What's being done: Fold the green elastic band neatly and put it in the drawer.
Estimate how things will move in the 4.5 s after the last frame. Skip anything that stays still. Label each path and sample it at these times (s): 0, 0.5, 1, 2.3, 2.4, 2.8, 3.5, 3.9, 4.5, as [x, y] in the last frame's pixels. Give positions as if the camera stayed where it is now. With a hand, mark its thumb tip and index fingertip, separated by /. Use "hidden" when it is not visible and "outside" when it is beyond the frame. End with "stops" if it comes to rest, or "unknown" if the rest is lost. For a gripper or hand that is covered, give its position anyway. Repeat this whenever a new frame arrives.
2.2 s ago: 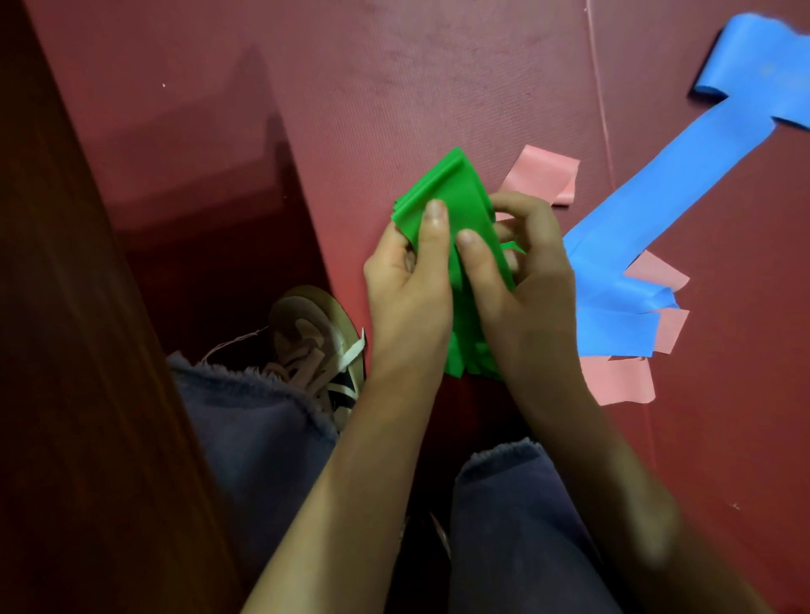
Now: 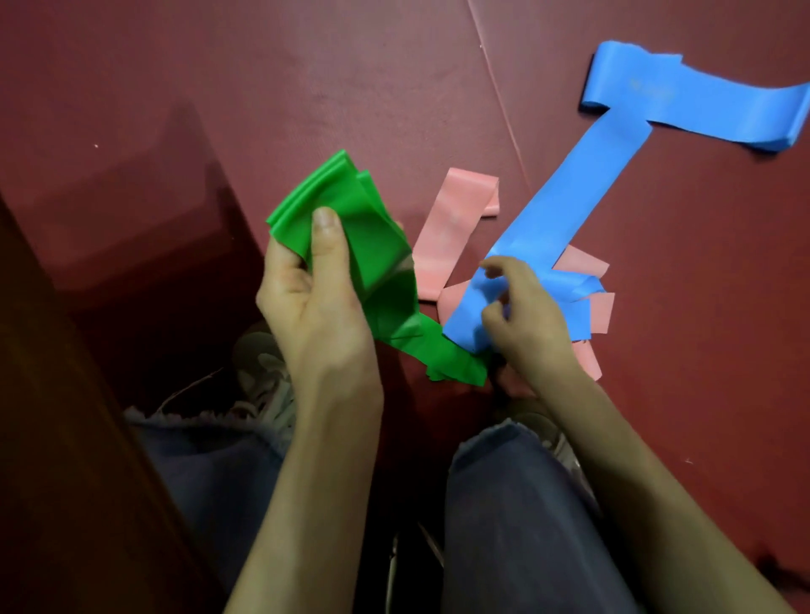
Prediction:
green elastic band bundle: hidden [439, 243] [285, 194] [370, 265] [399, 271] hidden hidden hidden hidden
green elastic band: [443, 354] [443, 354] [443, 354] [545, 269] [640, 244] hidden hidden hidden hidden
right hand: [495, 307]/[480, 264] [460, 320]/[433, 224] [507, 349]/[480, 331] [540, 280]/[581, 235] [637, 307]/[709, 195] unknown

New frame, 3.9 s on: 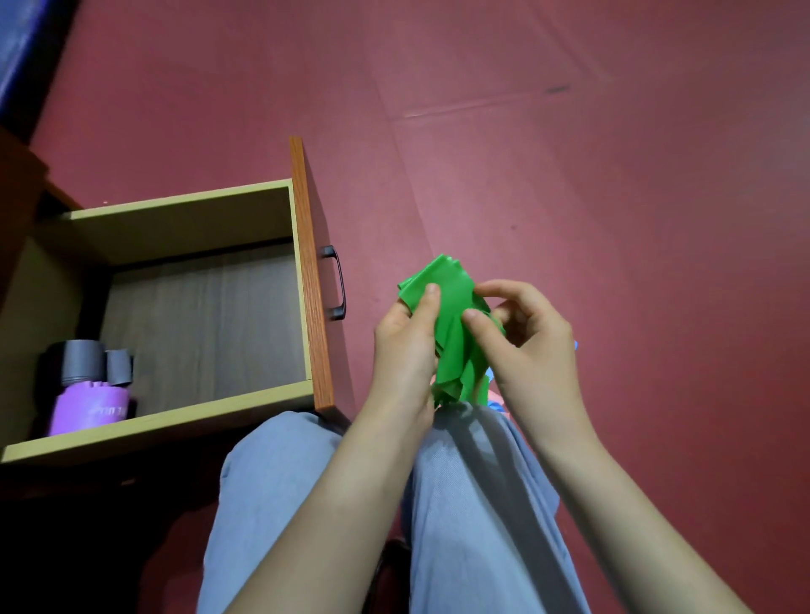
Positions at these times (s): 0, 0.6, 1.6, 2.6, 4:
green elastic band bundle: [452, 323] [448, 364] [445, 324] [454, 315] [466, 311]
left hand: [438, 281]/[459, 279] [436, 336]/[450, 330] [421, 291]/[432, 287] [436, 275]/[452, 270] [462, 267]/[482, 263]
right hand: [463, 312]/[467, 297] [465, 357]/[471, 363] [502, 287]/[518, 275] [481, 277]/[486, 267] [496, 264]/[493, 251]

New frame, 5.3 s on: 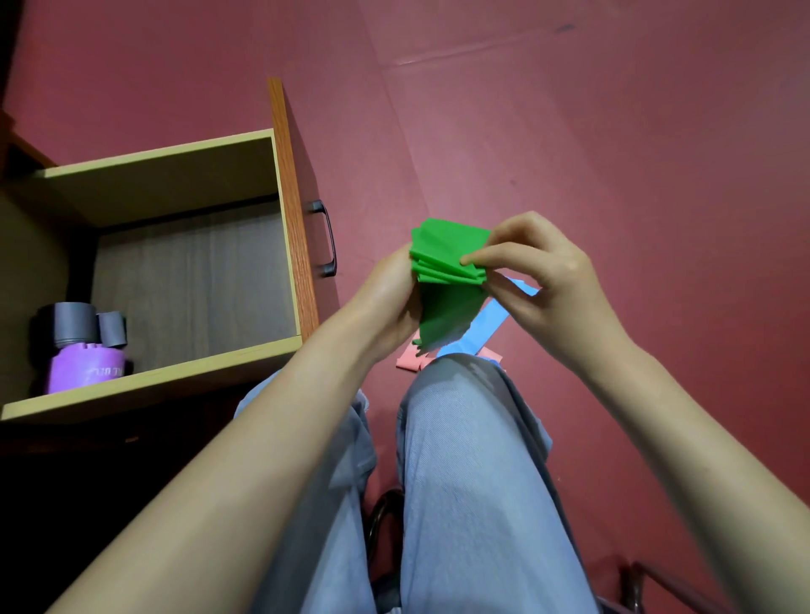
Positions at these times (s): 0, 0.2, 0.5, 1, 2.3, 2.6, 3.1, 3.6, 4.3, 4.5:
green elastic band bundle: [449, 272] [454, 273] [455, 282] [454, 268] [453, 325] [460, 343] [451, 330] [452, 362] [417, 392] [356, 367]
left hand: [457, 244]/[481, 245] [438, 238]/[487, 241] [447, 224]/[496, 246] [470, 266]/[476, 237] [454, 280]/[476, 289] [456, 257]/[495, 285] [463, 255]/[486, 256] [415, 278]/[478, 319] [427, 319]/[453, 319] [375, 302]/[391, 303]
right hand: [481, 265]/[464, 255] [487, 262]/[469, 252] [490, 274]/[468, 260] [459, 267]/[439, 251] [472, 296]/[453, 271] [486, 310]/[454, 266] [461, 303]/[447, 275] [447, 321]/[462, 269] [465, 354]/[434, 275] [436, 334]/[390, 312]

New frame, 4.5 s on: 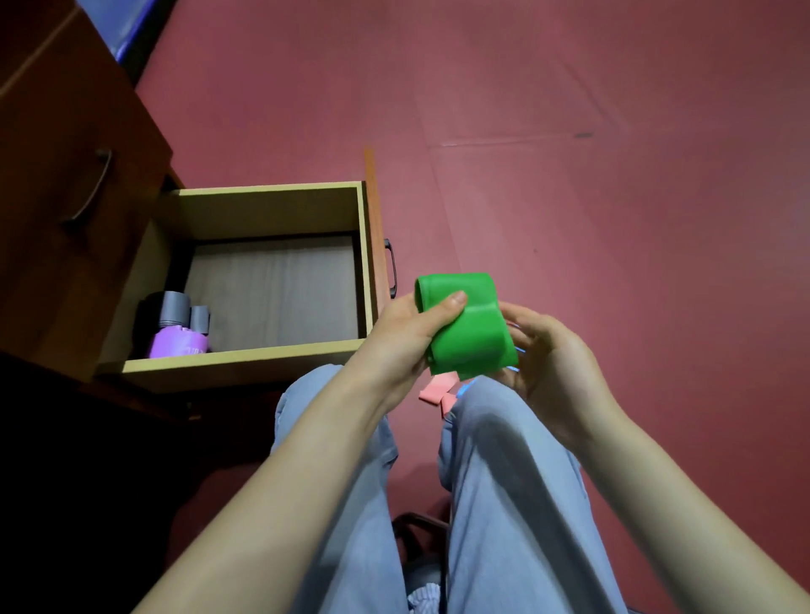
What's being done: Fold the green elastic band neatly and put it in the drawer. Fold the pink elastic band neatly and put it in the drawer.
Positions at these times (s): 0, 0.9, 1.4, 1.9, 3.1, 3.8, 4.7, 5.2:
green elastic band bundle: [466, 324] [239, 286] [177, 274] [180, 286] [262, 256] hidden hidden hidden
pink elastic band: [438, 387] [438, 387] [438, 387] [438, 387] [438, 387] [438, 387] [441, 392] [435, 404]
left hand: [468, 295]/[481, 295] [225, 277]/[239, 276] [189, 279]/[186, 279] [216, 284]/[216, 275] [459, 301]/[470, 292] [469, 360]/[475, 352] [435, 381]/[443, 374] unknown
right hand: [503, 326]/[473, 305] [243, 297]/[248, 296] [189, 280]/[188, 269] [182, 283]/[189, 281] [554, 370]/[549, 356] [487, 384]/[480, 379] [463, 366]/[465, 356] [453, 382]/[454, 366]

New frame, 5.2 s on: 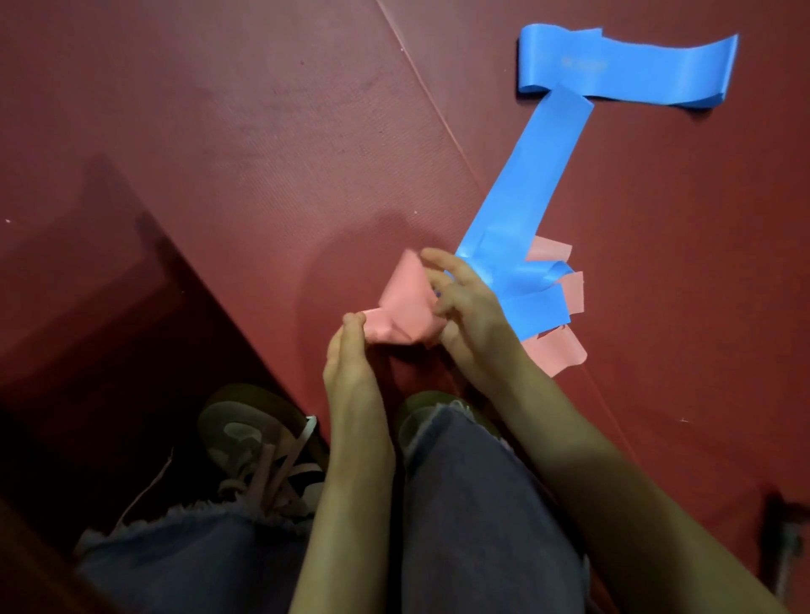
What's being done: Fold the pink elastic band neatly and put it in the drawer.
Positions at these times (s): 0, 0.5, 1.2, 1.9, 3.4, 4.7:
pink elastic band: [405, 306] [422, 338] [460, 266] [443, 272] [435, 292] [445, 290]
pink elastic band: [551, 249] [551, 249] [557, 251] [560, 198] [539, 173] [478, 117]
right hand: [432, 313]/[419, 260] [437, 384]/[416, 363] [575, 234]/[583, 259] [561, 148]/[586, 164] [533, 157]/[538, 157] [485, 225]/[503, 219]

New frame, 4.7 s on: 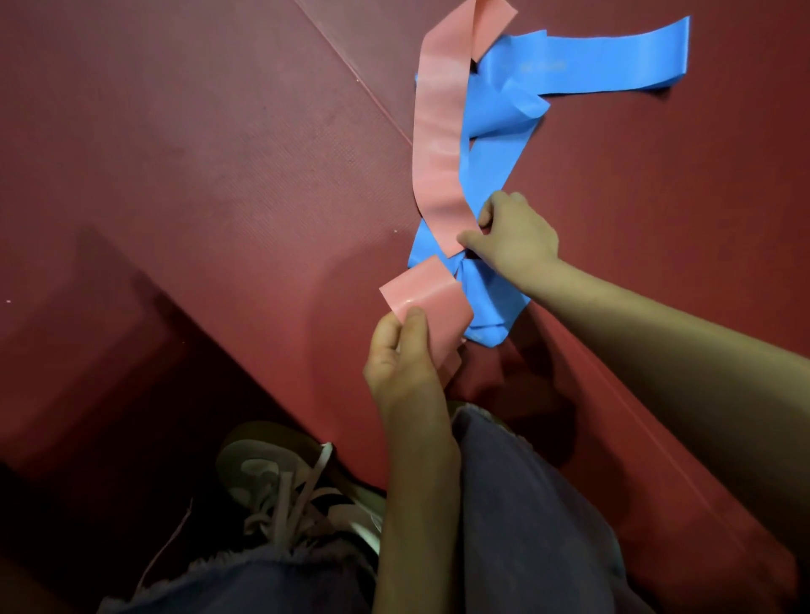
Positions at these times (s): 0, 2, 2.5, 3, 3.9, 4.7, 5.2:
pink elastic band: [433, 304] [378, 283] [385, 293] [393, 303] [372, 293] [361, 310] [369, 300]
pink elastic band: [440, 133] [403, 286] hidden hidden hidden hidden hidden
pink elastic band: [530, 238] [530, 238] [530, 238] [524, 236] [437, 296] [415, 285] hidden
left hand: [416, 303]/[434, 300] [353, 289]/[385, 280] unknown
right hand: [465, 232]/[482, 224] [387, 273]/[392, 220] unknown

